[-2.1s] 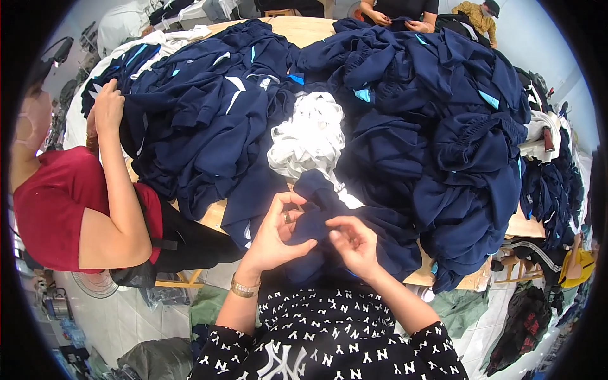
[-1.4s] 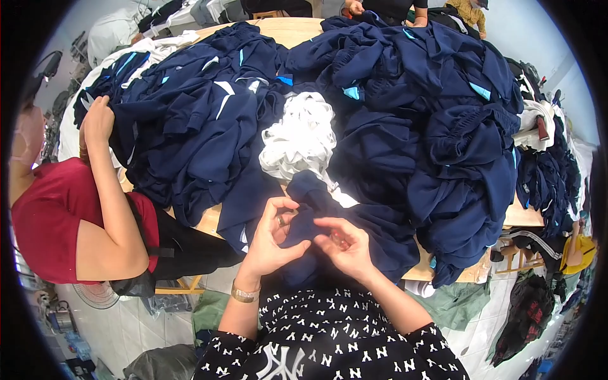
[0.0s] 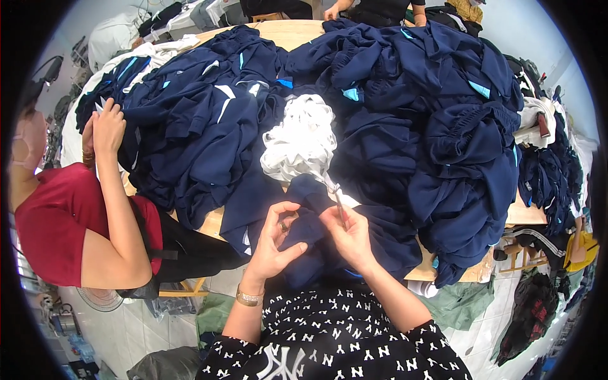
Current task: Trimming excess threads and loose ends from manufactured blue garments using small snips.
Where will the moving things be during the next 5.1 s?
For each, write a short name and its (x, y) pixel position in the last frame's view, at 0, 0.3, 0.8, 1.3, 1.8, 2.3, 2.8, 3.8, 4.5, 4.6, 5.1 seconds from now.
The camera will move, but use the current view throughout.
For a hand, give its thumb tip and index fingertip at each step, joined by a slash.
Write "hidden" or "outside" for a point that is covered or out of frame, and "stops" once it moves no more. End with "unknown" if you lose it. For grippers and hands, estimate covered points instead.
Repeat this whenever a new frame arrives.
navy garment with blue trim: (337, 237) (337, 238) (338, 240) (335, 237) (337, 241) (334, 237) (331, 239) (336, 229) (341, 229) (337, 229) (355, 228)
red-handled thread snips: (340, 209) (348, 210) (319, 229) (355, 197) (325, 229) (342, 216) (333, 195) (415, 221) (347, 195) (356, 199) (399, 230)
left hand: (308, 248)/(297, 207) (303, 249)/(293, 204) (310, 252)/(296, 206) (290, 244)/(294, 209) (287, 244)/(301, 216) (285, 244)/(301, 217) (275, 230)/(284, 204) (280, 232)/(286, 221) (281, 218)/(285, 211) (277, 215)/(275, 208) (325, 225)/(320, 202)
right hand: (324, 214)/(323, 216) (327, 215)/(328, 217) (313, 230)/(310, 217) (346, 201)/(335, 211) (317, 239)/(338, 232) (329, 225)/(344, 223) (318, 205)/(321, 206) (397, 216)/(401, 216) (335, 207)/(346, 188) (345, 205)/(355, 202) (380, 227)/(382, 230)

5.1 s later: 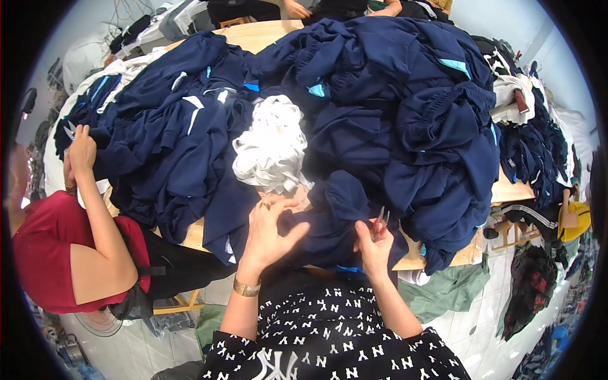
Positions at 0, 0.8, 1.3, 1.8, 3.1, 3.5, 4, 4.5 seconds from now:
navy garment with blue trim: (334, 226) (341, 223) (341, 229) (345, 242) (336, 247) (335, 248) (335, 249) (339, 244)
red-handled thread snips: (380, 223) (384, 224) (365, 237) (324, 220) (334, 217) (330, 219) (330, 219) (343, 202)
left hand: (303, 226)/(296, 203) (338, 232)/(335, 216) (319, 228)/(314, 220) (318, 234)/(314, 226) (318, 234)/(314, 227) (321, 236)/(312, 229) (321, 236)/(312, 226) (321, 230)/(314, 218)
right hand: (360, 222)/(363, 225) (365, 224)/(362, 227) (345, 245)/(339, 236) (308, 223)/(308, 212) (328, 229)/(353, 220) (326, 232)/(346, 220) (326, 232)/(347, 221) (324, 222)/(317, 199)

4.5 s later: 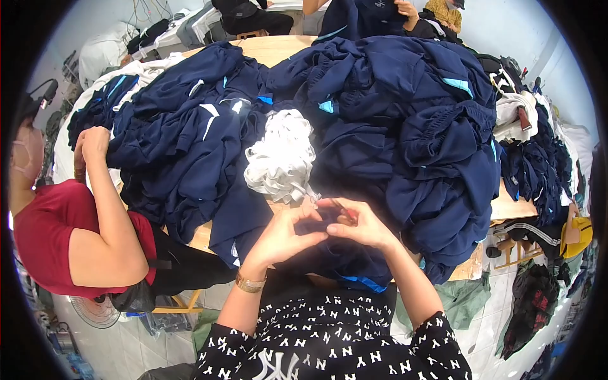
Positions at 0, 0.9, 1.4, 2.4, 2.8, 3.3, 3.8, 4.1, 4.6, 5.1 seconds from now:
navy garment with blue trim: (340, 252) (329, 243) (325, 236) (320, 231) (332, 232) (340, 235) (360, 201) (349, 179) (352, 195) (310, 231)
red-handled thread snips: (346, 212) (360, 241) (347, 231) (326, 233) (318, 239) (333, 237) (454, 129) (438, 106) (484, 126) (398, 156)
left hand: (324, 237)/(318, 226) (296, 233)/(308, 225) (265, 212)/(270, 205) (257, 198)/(250, 193) (266, 200)/(281, 187) (305, 221)/(292, 197) (303, 210)/(295, 195) (248, 128)/(236, 130) (210, 156)/(211, 139) (233, 189)/(218, 172)
right hand: (327, 229)/(322, 208) (335, 236)/(347, 216) (340, 224)/(347, 222) (308, 235)/(308, 227) (293, 257)/(289, 238) (316, 241)/(325, 232) (427, 126)/(436, 118) (432, 114)/(439, 102) (465, 138)/(472, 123) (395, 177)/(399, 163)

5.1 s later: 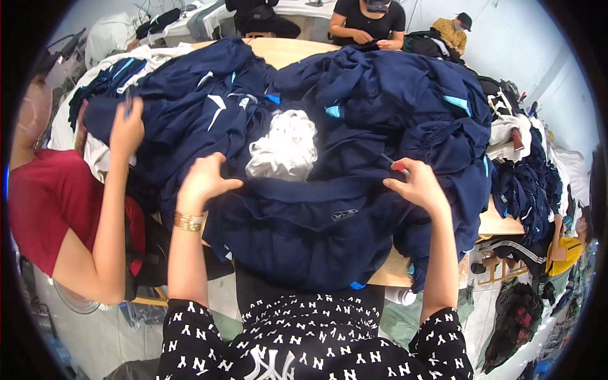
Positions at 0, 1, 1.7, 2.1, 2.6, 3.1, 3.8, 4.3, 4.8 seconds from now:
navy garment with blue trim: (309, 228) (338, 243) (333, 233) (333, 235) (332, 238) (336, 240) (334, 238) (336, 238) (322, 235)
red-handled thread snips: (396, 165) (383, 229) (361, 236) (352, 234) (377, 221) (389, 218) (363, 229) (376, 222) (383, 231)
left hand: (238, 181)/(224, 164) (339, 220)/(344, 204) (338, 228)/(330, 193) (338, 231)/(330, 195) (334, 249)/(329, 216) (336, 251)/(340, 224) (332, 249)/(335, 225) (334, 245)/(334, 221) (290, 226)/(289, 196)
right hand: (393, 184)/(397, 172) (365, 228)/(362, 224) (353, 236)/(360, 241) (344, 237)/(356, 242) (359, 224)/(361, 222) (376, 220)/(367, 222) (354, 233)/(368, 238) (359, 228)/(367, 231) (373, 227)/(372, 231)

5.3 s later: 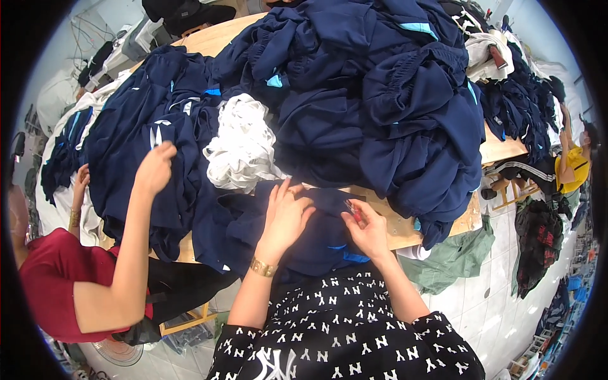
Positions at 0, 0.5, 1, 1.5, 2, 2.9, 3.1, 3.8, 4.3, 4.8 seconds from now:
navy garment with blue trim: (313, 233) (308, 231) (309, 231) (305, 230) (302, 224) (300, 225) (306, 226) (303, 223) stops
red-handled thread snips: (355, 212) (344, 210) (344, 216) (331, 219) (334, 218) (314, 220) (323, 212) (322, 226) (316, 223) (316, 224)
left hand: (310, 207)/(307, 199) (294, 191)/(298, 194) (294, 195)/(275, 194) (275, 208)/(274, 210) (265, 203)/(274, 198) (270, 205)/(266, 194) (298, 223)/(289, 201) (293, 221)/(290, 216) stops
right hand: (344, 215)/(350, 202) (330, 213)/(331, 207) (329, 219)/(335, 214) (319, 218)/(323, 207) (314, 214)/(314, 213) (299, 218)/(303, 212) (307, 212)/(310, 211) (316, 231)/(328, 233) (308, 231)/(327, 230) (308, 232)/(329, 231)

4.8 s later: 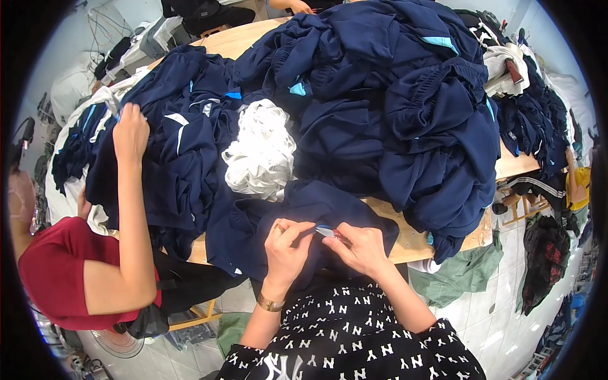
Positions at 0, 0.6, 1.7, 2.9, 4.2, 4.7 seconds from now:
navy garment with blue trim: (318, 228) (320, 228) (316, 233) (319, 235) (317, 236) (302, 236)
red-handled thread snips: (333, 234) (347, 217) (372, 224) (341, 204) (327, 232) (342, 214)
left hand: (309, 233)/(310, 225) (323, 244)/(321, 234) (327, 214)/(324, 215) (324, 232)/(319, 216) (310, 230)/(304, 227) (311, 227)/(304, 224)
right hand: (325, 241)/(344, 241) (335, 221)/(343, 220) (352, 232)/(357, 225) (329, 215)/(328, 222) (320, 242)/(336, 236) (334, 222)/(341, 218)

